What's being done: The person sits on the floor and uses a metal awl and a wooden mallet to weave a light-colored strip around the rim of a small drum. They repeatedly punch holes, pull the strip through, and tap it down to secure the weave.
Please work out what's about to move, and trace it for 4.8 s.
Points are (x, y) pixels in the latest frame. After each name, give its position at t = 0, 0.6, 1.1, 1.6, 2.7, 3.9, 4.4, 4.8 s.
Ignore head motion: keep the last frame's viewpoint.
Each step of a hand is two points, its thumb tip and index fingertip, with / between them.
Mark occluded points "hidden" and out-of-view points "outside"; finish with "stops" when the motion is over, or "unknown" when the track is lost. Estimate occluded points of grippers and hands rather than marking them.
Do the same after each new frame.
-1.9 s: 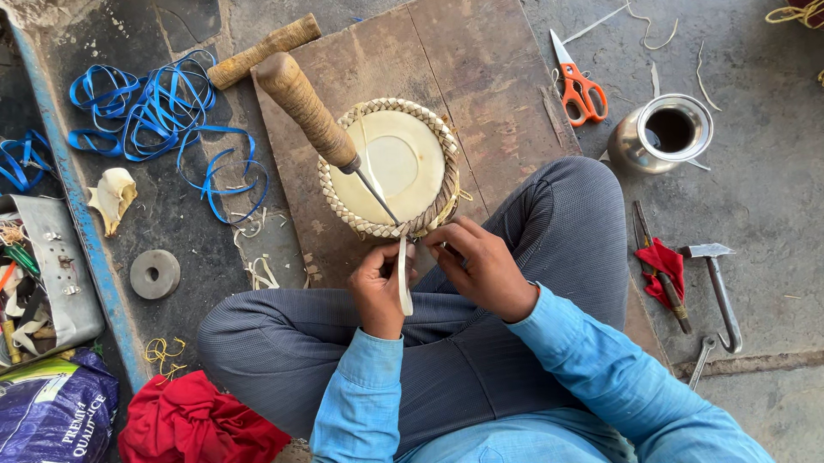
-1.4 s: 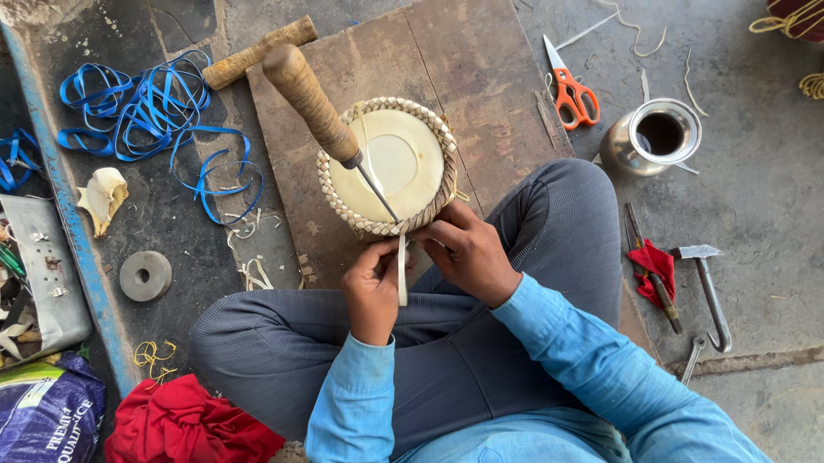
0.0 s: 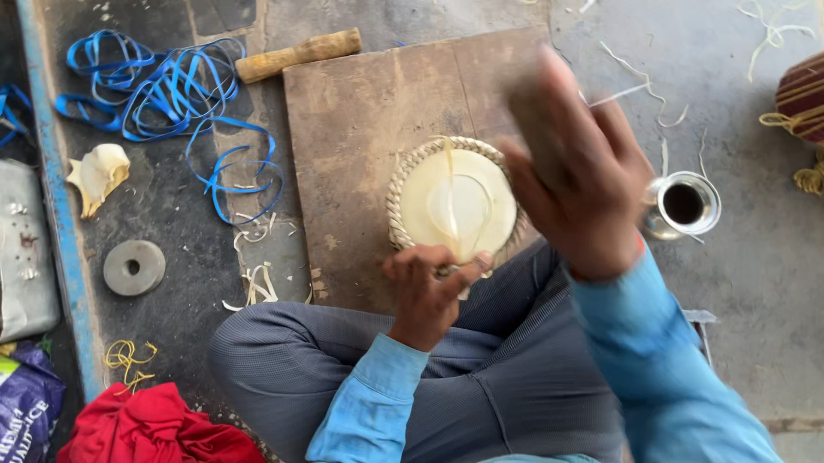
metal awl with wooden handle: (541, 148) outside outside (516, 454) (622, 251) (639, 370) (614, 349) (559, 382)
small drum with braided rim: (457, 206) (460, 212) (461, 225) (470, 206) (478, 209) (467, 213) (459, 204) (462, 221)
light-colored rawhide strip: (484, 234) (475, 256) (527, 187) (482, 235) (488, 171) stops
left hand: (461, 271)/(485, 266) (466, 280)/(458, 270) (467, 290)/(462, 273) (492, 254)/(481, 240) (500, 226)/(472, 173) (491, 223)/(452, 169) (485, 217)/(451, 168) (483, 226)/(453, 179)
right hand: (518, 155)/(567, 87) (483, 286)/(494, 251) (519, 176)/(537, 164) outside/(493, 442) (807, 259)/(727, 240) (689, 427)/(652, 361) (651, 403)/(635, 360) (589, 411)/(580, 367)

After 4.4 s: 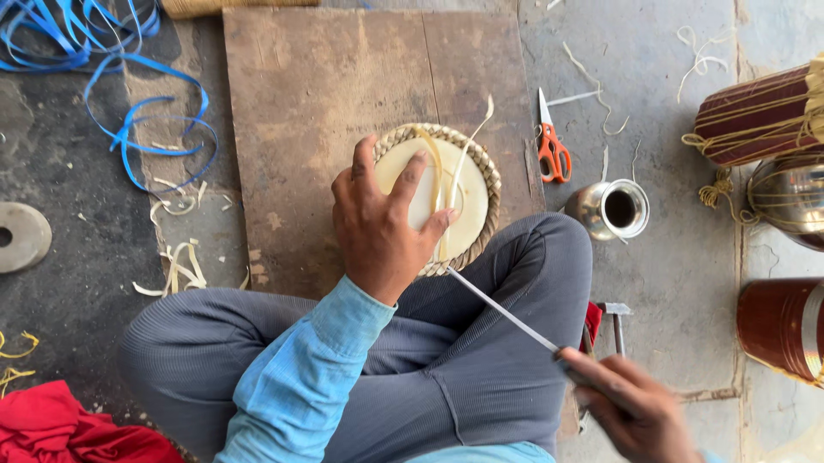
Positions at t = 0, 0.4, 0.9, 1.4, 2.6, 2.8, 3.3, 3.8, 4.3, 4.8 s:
metal awl with wooden handle: (559, 352) (507, 386) (490, 375) (502, 378) (486, 355) (485, 353) (489, 365) (525, 455) (516, 443) (516, 443)
small drum with braided rim: (429, 199) (432, 220) (445, 224) (445, 224) (445, 224) (445, 224) (445, 224) (436, 205) (445, 215) (442, 215)
light-colored rawhide strip: (462, 157) (462, 157) (445, 258) (475, 318) (431, 231) (428, 225) (439, 235) (427, 212) (436, 228) (466, 302)
left hand: (451, 214)/(422, 157) (449, 224)/(424, 169) (443, 228)/(442, 218) (467, 305)/(482, 300) (424, 259)/(405, 267) (423, 253)/(406, 261) (445, 271)/(430, 266) (428, 255)/(420, 251) (428, 267)/(426, 254) (434, 259)/(426, 234)
right hand: (584, 402)/(573, 361) (529, 411)/(524, 368) (514, 388)/(480, 358) (479, 330)/(466, 328) (476, 394)/(470, 333) (474, 387)/(469, 332) (478, 396)/(459, 346) outside/(512, 450) (451, 291)/(454, 272) (538, 335)/(507, 322)

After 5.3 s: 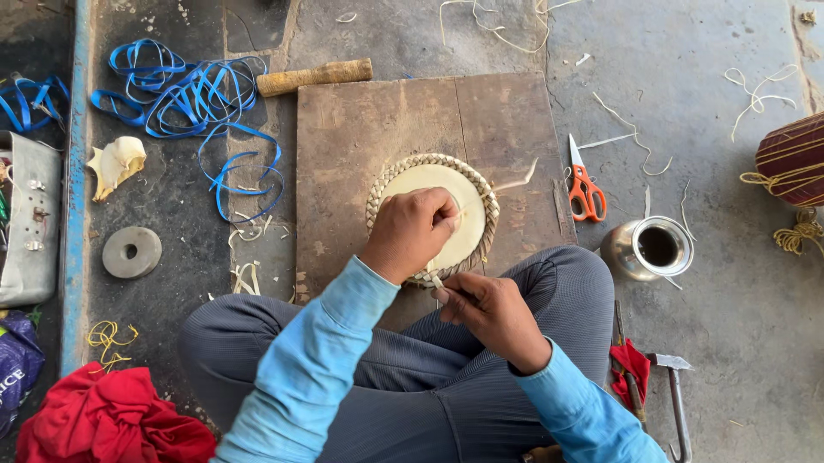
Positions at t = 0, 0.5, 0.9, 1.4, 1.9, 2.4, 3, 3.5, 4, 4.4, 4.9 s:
metal awl with wooden handle: (530, 455) (530, 455) (530, 455) (530, 455) (530, 455) outside (660, 309) (549, 249) (496, 250) (468, 265) (559, 308)
small drum with braided rim: (433, 219) (438, 220) (439, 215) (438, 218) (432, 213) (436, 221) (431, 214) (428, 198) stops
light-colored rawhide strip: (438, 286) (438, 281) (442, 279) (448, 290) (436, 283) (461, 303) stops
light-colored rawhide strip: (496, 189) (499, 215) (486, 179) stops
left hand: (455, 218)/(445, 214) (469, 216)/(467, 205) (462, 194)/(474, 189) (469, 194)/(479, 188) (461, 187)/(476, 182) (464, 193)/(470, 181) (447, 181)/(449, 173) (445, 173)/(451, 165) (447, 175)/(453, 166) (447, 170)/(453, 163) (444, 166)/(453, 158)
right hand: (439, 293)/(441, 294) (436, 292)/(441, 298) (444, 291)/(441, 301) (458, 305)/(451, 311) (438, 289)/(431, 301) outside/(568, 424) outside/(739, 292) (742, 311)/(641, 242) (572, 288)/(564, 274) (540, 262)/(543, 307) (627, 353)/(593, 315)

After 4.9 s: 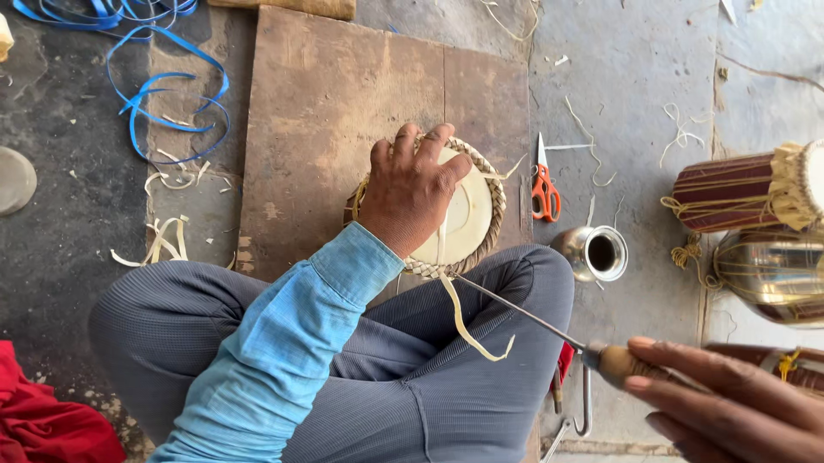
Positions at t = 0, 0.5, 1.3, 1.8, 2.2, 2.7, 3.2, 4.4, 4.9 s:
metal awl with wooden handle: (586, 351) (582, 350) (569, 356) (502, 371) (486, 368) (471, 380) (484, 383) (484, 383) (484, 374)
small drum with braided rim: (431, 207) (428, 202) (421, 203) (432, 201) (433, 203) (427, 220) (453, 214) stops
light-colored rawhide strip: (487, 176) (487, 176) (487, 176) (487, 176) (487, 176) (426, 233) (472, 297) (430, 233) (433, 215)
left hand: (448, 169)/(457, 161) (446, 172)/(459, 168) (435, 170)/(452, 158) (435, 170)/(448, 162) (436, 172)/(447, 160) (447, 185)/(447, 179) (478, 288)/(488, 280) (438, 277)/(417, 288) (437, 256)/(418, 262)
right hand: (653, 402)/(635, 371) (655, 424)/(604, 357) (610, 393)/(591, 357) (520, 409)/(516, 376) (507, 394)/(497, 361) (490, 399)/(467, 367) (494, 326)/(483, 318) (572, 164)/(630, 108) (461, 399)/(459, 343)

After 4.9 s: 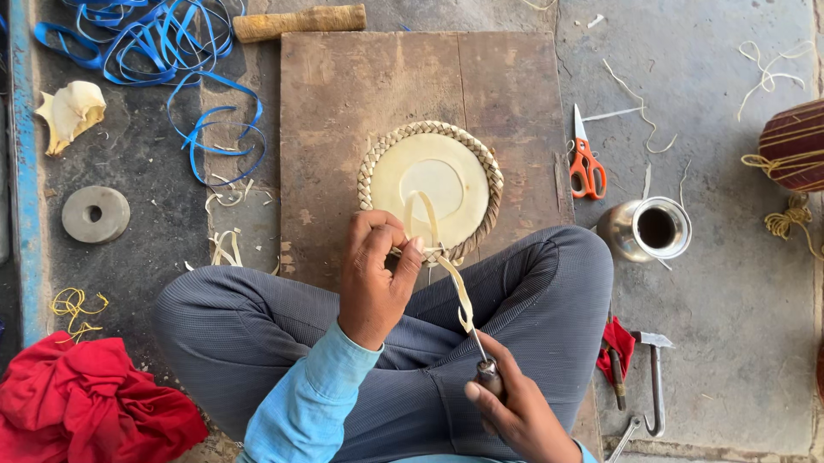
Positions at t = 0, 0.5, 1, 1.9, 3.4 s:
metal awl with wooden handle: (485, 361) (485, 360) (486, 368) (486, 445) (486, 445)
light-colored rawhide strip: (462, 292) (462, 292) (462, 292) (462, 292) (437, 295)
light-colored rawhide strip: (420, 203) (419, 204) (448, 220) (425, 241) (462, 309)
left hand: (421, 241)/(404, 247) (419, 239)/(404, 246) (451, 257)/(437, 253) (413, 269)/(416, 247) (451, 123)/(448, 110)
right hand: (471, 390)/(474, 335) (474, 377)/(463, 342) (491, 372)/(468, 372) (434, 277)/(429, 277) (519, 316)/(501, 330)

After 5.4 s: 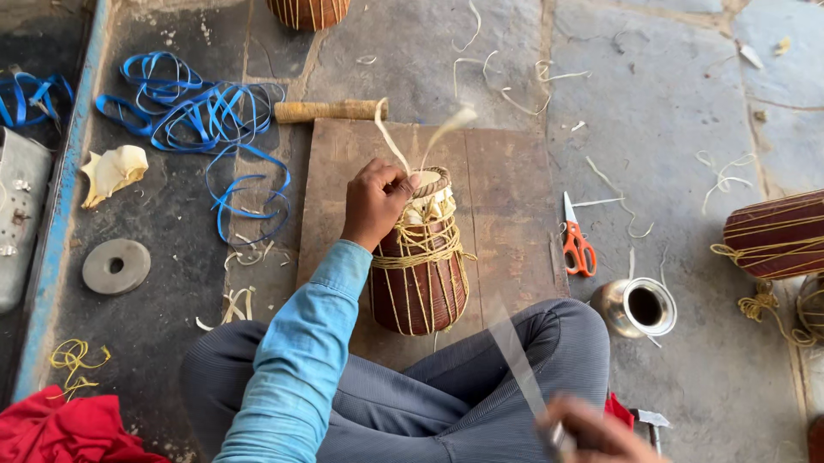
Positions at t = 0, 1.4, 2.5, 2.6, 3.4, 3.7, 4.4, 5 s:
metal awl with wooden handle: (547, 424) (468, 271) (467, 278) (468, 271) (455, 272) (460, 276) (457, 280) (450, 268)
left hand: (416, 179)/(402, 187) (440, 217)/(405, 193) (442, 222)/(407, 197) (443, 222)/(406, 197) (441, 219)/(407, 192) (443, 216)/(405, 196) (437, 215)/(401, 198) (436, 215)/(401, 192)
right hand: (571, 441)/(551, 418) (488, 321)/(484, 259) (477, 319)/(487, 272) (486, 314)/(493, 269) (474, 315)/(477, 262) (474, 312)/(480, 272) (472, 318)/(478, 281) (462, 310)/(472, 270)

